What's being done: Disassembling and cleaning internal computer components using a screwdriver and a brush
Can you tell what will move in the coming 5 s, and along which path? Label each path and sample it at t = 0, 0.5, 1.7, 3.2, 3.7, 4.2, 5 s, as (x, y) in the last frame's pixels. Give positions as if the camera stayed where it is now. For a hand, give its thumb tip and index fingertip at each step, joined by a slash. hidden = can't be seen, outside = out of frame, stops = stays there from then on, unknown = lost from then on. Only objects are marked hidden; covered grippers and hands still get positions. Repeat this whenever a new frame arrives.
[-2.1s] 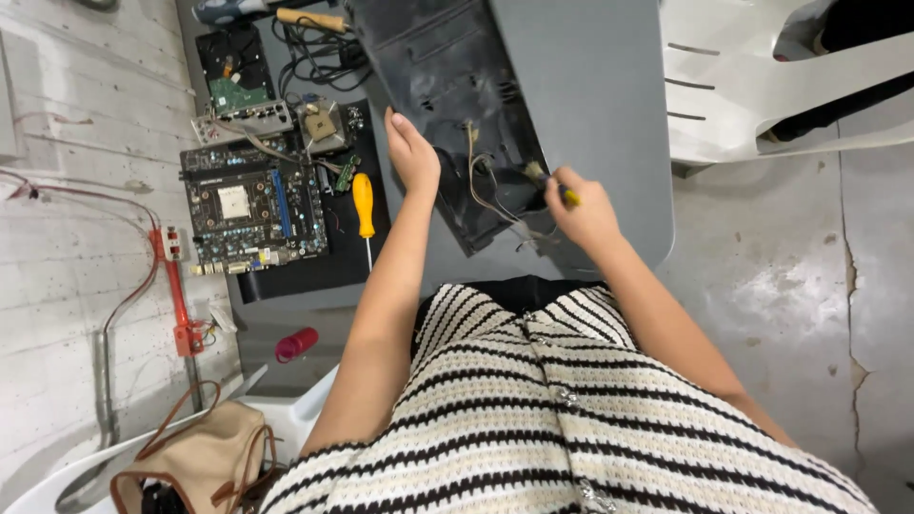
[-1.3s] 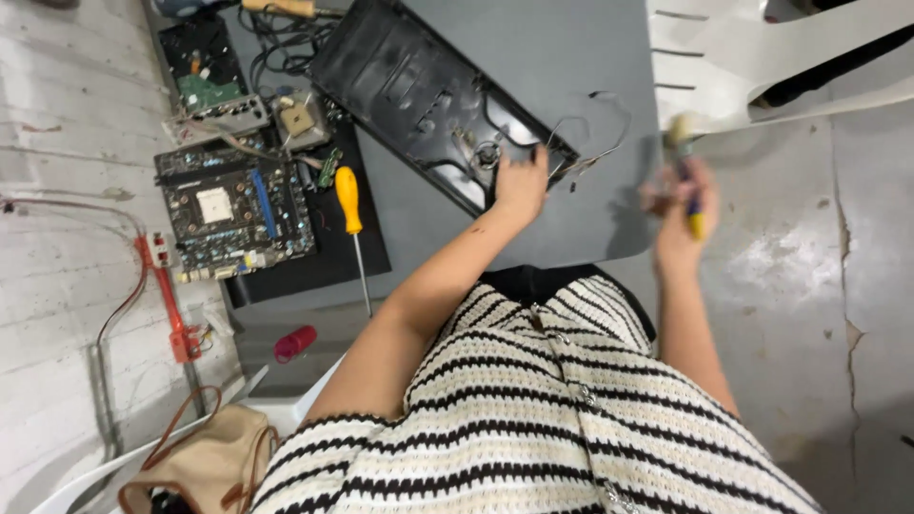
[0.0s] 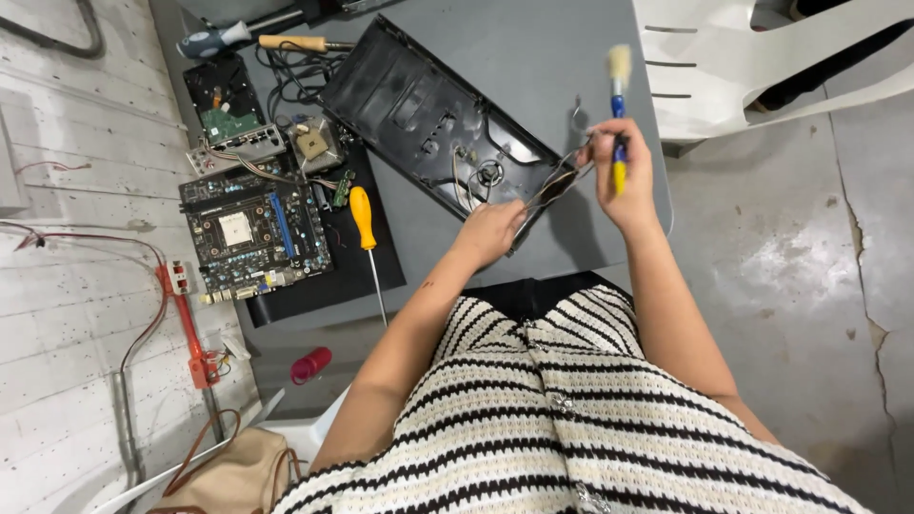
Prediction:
blue and yellow paintbrush: (618, 120) (581, 146) (610, 150) (632, 161) (643, 163) (647, 153) (649, 147)
left hand: (524, 217)/(522, 219) (543, 139)/(557, 140) (540, 162)/(553, 162) (609, 193)/(601, 178) (615, 204)/(623, 152) (620, 198)/(620, 135) (617, 188)/(610, 173)
right hand: (597, 137)/(592, 131) (568, 161)/(555, 163) (592, 151)/(587, 157) (612, 169)/(609, 180) (616, 189)/(619, 178) (614, 187)/(617, 175) (619, 179)/(625, 169)

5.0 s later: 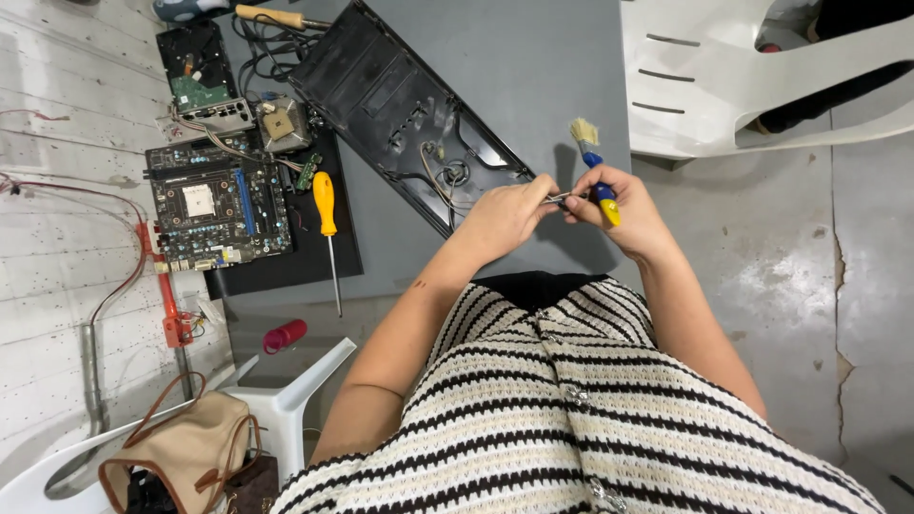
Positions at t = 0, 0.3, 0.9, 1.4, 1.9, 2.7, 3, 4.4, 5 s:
black computer case front panel with wires: (408, 123) (408, 123) (408, 123) (408, 123) (408, 123) (408, 123) (408, 123) (418, 3) outside
blue and yellow paintbrush: (596, 171) (600, 167) (596, 165) (597, 150) (659, 198) (659, 229) (677, 235) (604, 167) (612, 164)
left hand: (556, 211)/(552, 194) (557, 201)/(548, 197) (551, 188)/(550, 186) (559, 192)/(550, 192) (545, 182)/(541, 186) (534, 200)/(543, 209) (536, 204)/(538, 220) (357, 52)/(354, 50) outside
right hand: (564, 201)/(572, 190) (566, 192)/(566, 186) (565, 193)/(563, 183) (561, 184)/(563, 176) (674, 195)/(650, 190) (667, 226)/(637, 226) (684, 217)/(650, 233) (566, 196)/(588, 170) (575, 185)/(591, 168)

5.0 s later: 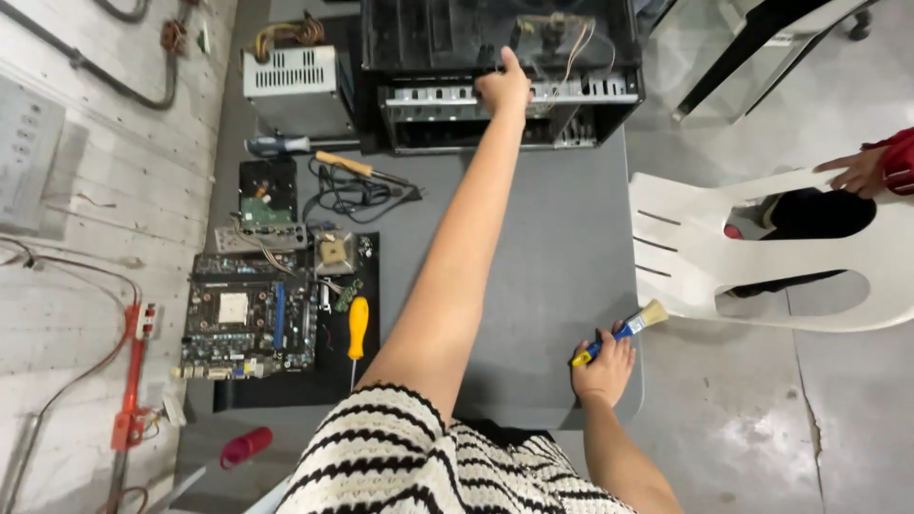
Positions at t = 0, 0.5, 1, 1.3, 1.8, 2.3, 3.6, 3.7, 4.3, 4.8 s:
black computer case front panel with wires: (500, 34) (505, 71) hidden hidden hidden hidden hidden hidden hidden hidden
blue and yellow paintbrush: (620, 333) (618, 337) (602, 347) (578, 368) (587, 365) (591, 359) (590, 363) stops
small green circuit board with cable bundle: (297, 271) (297, 271) (297, 271) (286, 279) (247, 226) hidden hidden hidden hidden hidden
left hand: (505, 48)/(500, 81) (397, 249)/(393, 229) (221, 262)/(223, 237) (246, 266)/(257, 260) (210, 202)/(220, 217) unknown
right hand: (586, 346)/(600, 333) (587, 348)/(599, 333) (574, 353)/(583, 339) (553, 369)/(560, 355) (552, 372)/(566, 355) (556, 358)/(571, 352) (562, 365)/(571, 355) stops

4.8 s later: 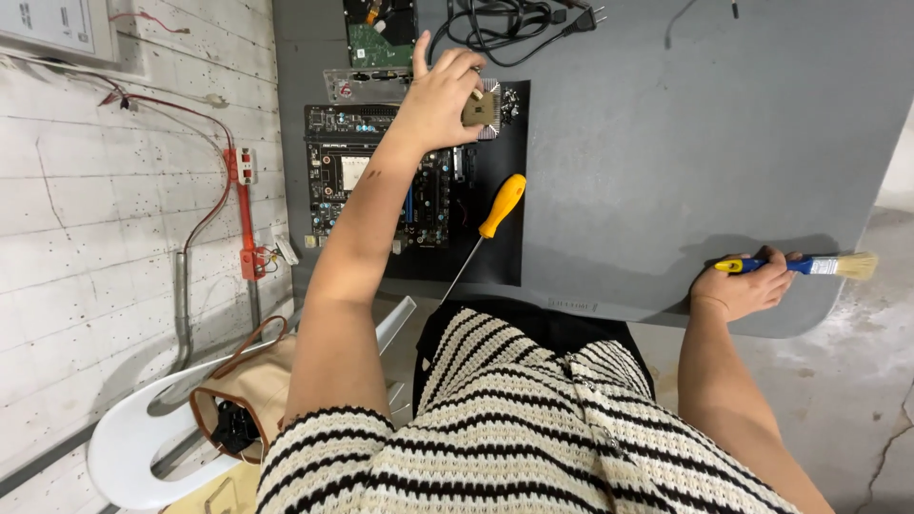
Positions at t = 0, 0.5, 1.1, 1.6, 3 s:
square gold CPU chip: (480, 109) (469, 93) (486, 108) (478, 110) (478, 110)
left hand: (485, 127)/(479, 95) (477, 113)/(464, 62) (478, 123)/(488, 84) stops

